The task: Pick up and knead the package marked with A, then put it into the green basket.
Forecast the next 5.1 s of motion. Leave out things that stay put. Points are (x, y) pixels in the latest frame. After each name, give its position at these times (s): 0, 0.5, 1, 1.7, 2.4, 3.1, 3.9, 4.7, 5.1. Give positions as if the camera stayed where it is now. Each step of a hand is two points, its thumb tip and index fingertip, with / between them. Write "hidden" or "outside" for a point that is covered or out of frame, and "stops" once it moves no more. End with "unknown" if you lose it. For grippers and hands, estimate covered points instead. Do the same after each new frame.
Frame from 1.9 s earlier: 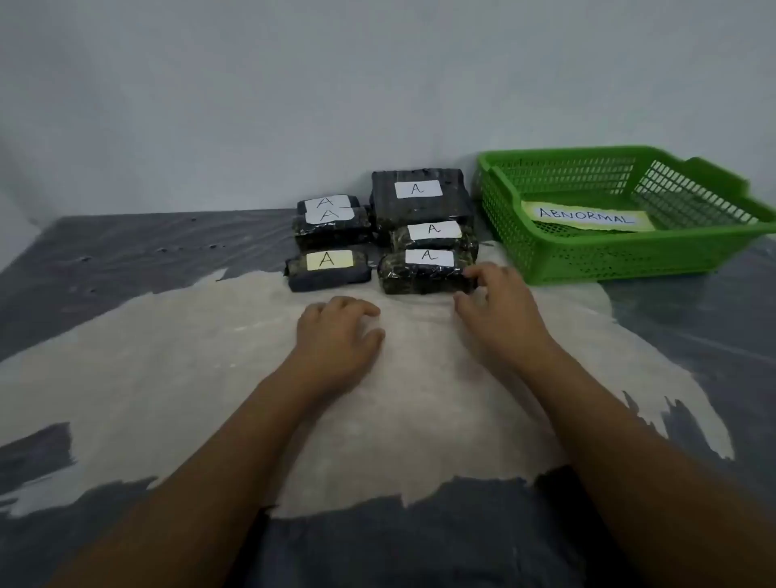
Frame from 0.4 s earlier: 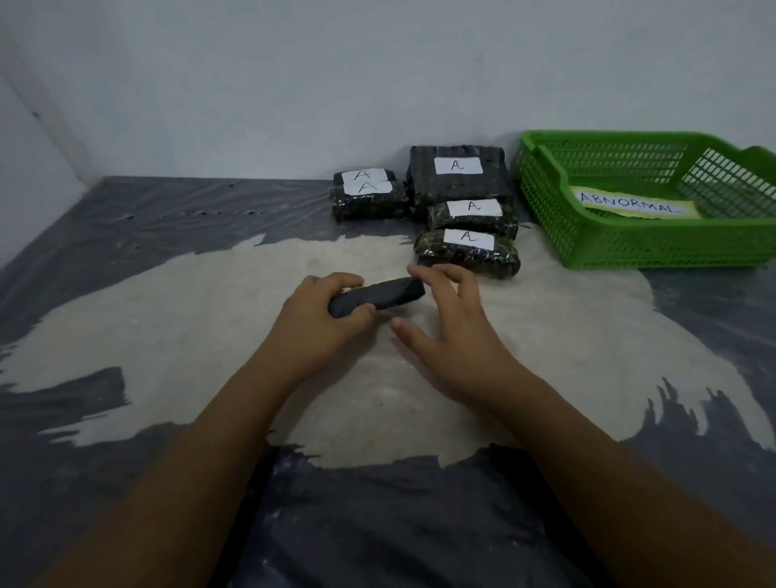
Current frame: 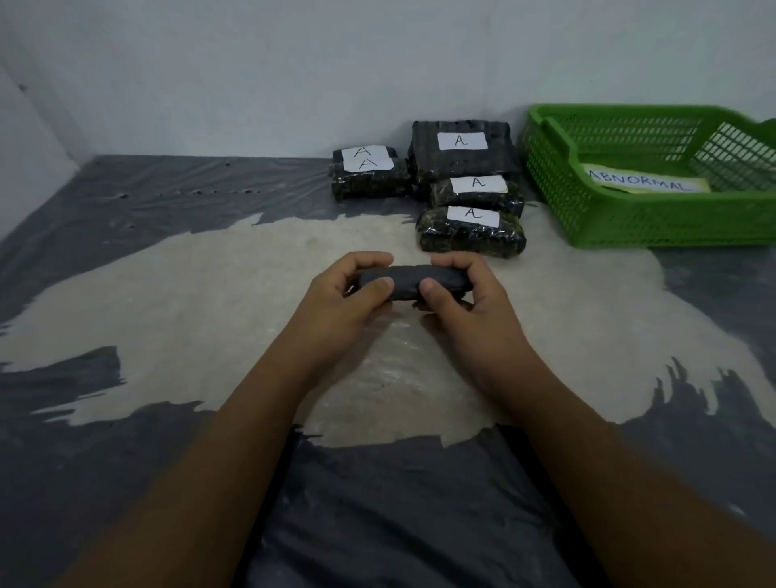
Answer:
black package with yellowish A label: (411, 282) (414, 282) (410, 286) (401, 275) (396, 282) (421, 296) (421, 295) (416, 282) (415, 290)
left hand: (388, 281)/(395, 264) (389, 281)/(397, 261) (395, 280)/(398, 271) (400, 274)/(391, 250) (392, 272)/(360, 231) (397, 271)/(407, 273) (383, 263)/(402, 265) (396, 281)/(386, 239) (406, 277)/(386, 258)
right hand: (421, 282)/(428, 262) (408, 278)/(433, 265) (423, 272)/(422, 269) (421, 271)/(425, 237) (415, 283)/(424, 247) (434, 262)/(435, 268) (405, 274)/(445, 253) (418, 278)/(441, 240) (425, 268)/(436, 263)

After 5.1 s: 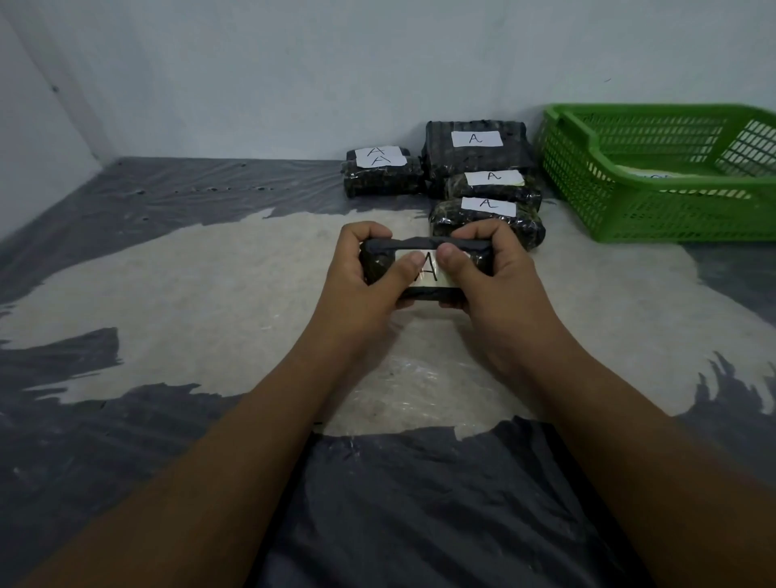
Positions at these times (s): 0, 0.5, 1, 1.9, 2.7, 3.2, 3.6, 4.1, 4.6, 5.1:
black package with yellowish A label: (427, 267) (415, 261) (424, 245) (406, 253) (407, 237) (431, 260) (428, 265) (419, 256) (417, 261) (419, 266)
left hand: (417, 256)/(396, 235) (416, 252)/(392, 219) (417, 234)/(426, 210) (404, 242)/(415, 238) (403, 256)/(386, 201) (416, 270)/(421, 208) (412, 266)/(421, 239) (402, 255)/(371, 218) (399, 260)/(405, 226) (387, 240)/(390, 226)
right hand: (437, 247)/(449, 241) (451, 240)/(432, 228) (429, 257)/(424, 218) (429, 252)/(406, 237) (424, 264)/(417, 228) (433, 254)/(434, 225) (433, 262)/(455, 208) (442, 253)/(441, 227) (436, 253)/(421, 232) (437, 249)/(436, 239)

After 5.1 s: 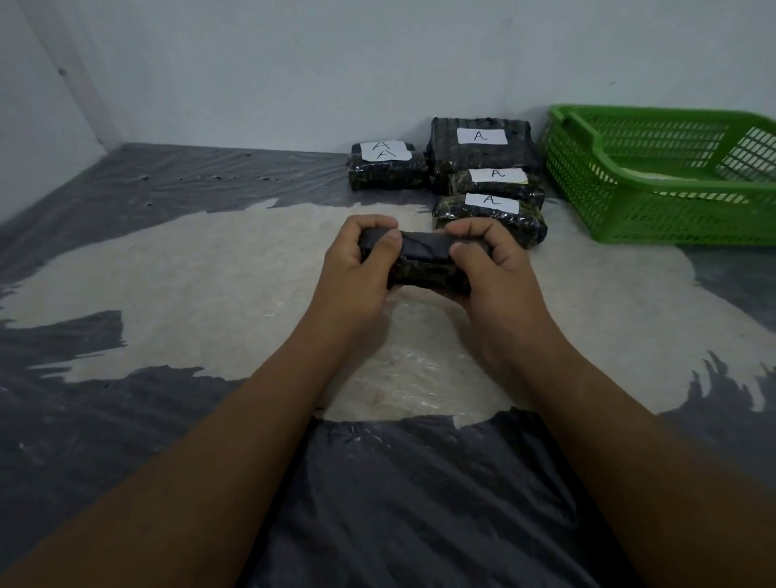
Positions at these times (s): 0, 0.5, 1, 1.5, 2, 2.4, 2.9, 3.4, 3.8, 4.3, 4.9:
black package with yellowish A label: (424, 258) (426, 256) (424, 247) (418, 253) (422, 242) (426, 253) (422, 242) (428, 257) (417, 256) (438, 237) (568, 240)
left hand: (393, 232)/(397, 218) (409, 230)/(402, 240) (429, 246)/(425, 204) (405, 235)/(424, 234) (367, 216)/(400, 216) (391, 232)/(404, 230) (393, 232)/(381, 208) (418, 245)/(400, 229) (367, 217)/(384, 228) (423, 226)/(420, 192) (501, 150)/(528, 155)
right hand: (443, 243)/(442, 233) (439, 236)/(437, 244) (456, 228)/(434, 222) (435, 245)/(417, 234) (431, 240)/(430, 220) (437, 233)/(444, 229) (440, 242)/(459, 201) (451, 229)/(447, 229) (451, 234)/(432, 219) (451, 211)/(454, 206) (654, 175)/(635, 169)

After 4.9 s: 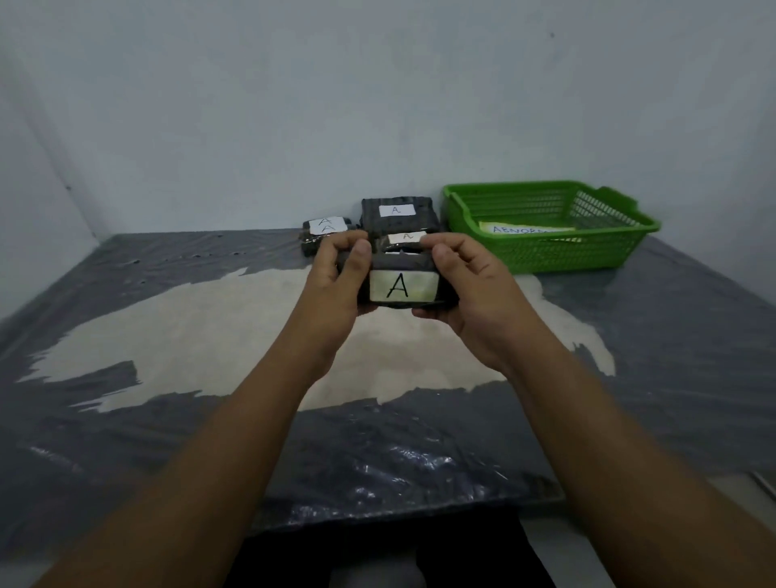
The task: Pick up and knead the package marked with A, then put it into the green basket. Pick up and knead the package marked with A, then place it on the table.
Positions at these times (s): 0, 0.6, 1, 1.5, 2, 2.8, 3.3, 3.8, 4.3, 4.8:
black package with yellowish A label: (401, 280) (504, 303) (527, 295) (516, 286) (519, 220) (504, 246) (504, 234) (504, 234) hidden hidden
shiny dark green package with white A label: (403, 267) (403, 267) (403, 267) (403, 267) (403, 267) (403, 267) (405, 267) (384, 267) (355, 311) (354, 308)
left hand: (362, 242)/(375, 243) (468, 266)/(485, 281) (477, 299)/(476, 296) (476, 312)/(472, 304) (478, 294)/(473, 298) (485, 291)/(484, 289) (393, 260)/(389, 244) (372, 274)/(369, 252) (329, 294)/(337, 296) (336, 310)/(339, 293)
right hand: (434, 247)/(419, 247) (503, 333)/(505, 277) (536, 306)/(535, 275) (532, 286)/(522, 264) (525, 237)/(528, 203) (517, 247)/(506, 233) (434, 259)/(425, 250) (418, 275)/(429, 285) (356, 304)/(365, 285) (350, 308)/(365, 288)

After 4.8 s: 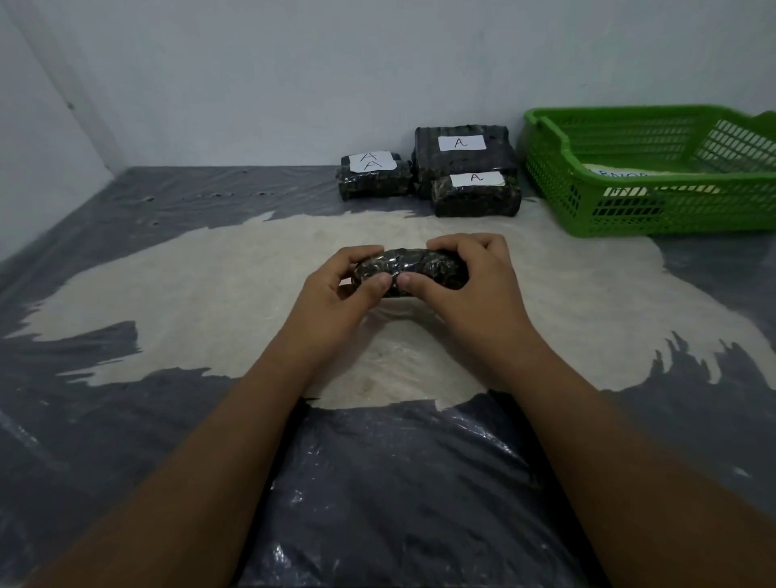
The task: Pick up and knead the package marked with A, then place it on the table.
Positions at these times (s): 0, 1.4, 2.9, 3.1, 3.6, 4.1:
shiny dark green package with white A label: (407, 270) (404, 271) (405, 269) (412, 274) (409, 288) (415, 278)
left hand: (385, 274)/(389, 250) (399, 266)/(376, 249) (398, 264)/(380, 236) (417, 280)/(394, 240) (412, 271)/(391, 257) (401, 261)/(377, 225)
right hand: (404, 272)/(426, 244) (430, 257)/(416, 243) (426, 267)/(428, 226) (439, 254)/(430, 229) (422, 265)/(422, 261) (444, 256)/(450, 261)

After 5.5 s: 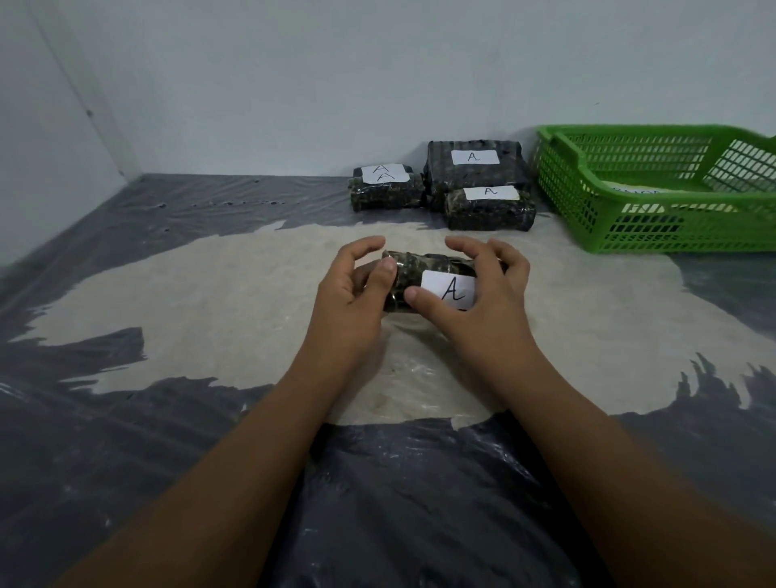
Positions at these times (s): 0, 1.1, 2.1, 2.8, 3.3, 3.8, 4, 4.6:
shiny dark green package with white A label: (439, 282) (421, 266) (419, 279) (429, 285) (434, 272) (427, 282) (422, 288) (427, 275)
left hand: (387, 261)/(392, 240) (408, 269)/(391, 226) (392, 259)/(379, 228) (395, 272)/(409, 237) (396, 276)/(390, 234) (407, 275)/(393, 247) (400, 267)/(383, 257) (388, 265)/(394, 249)
right hand: (406, 292)/(441, 241) (421, 273)/(468, 207) (435, 263)/(454, 242) (424, 277)/(455, 250) (420, 291)/(458, 240) (426, 284)/(443, 249) (432, 273)/(444, 242) (432, 268)/(463, 238)

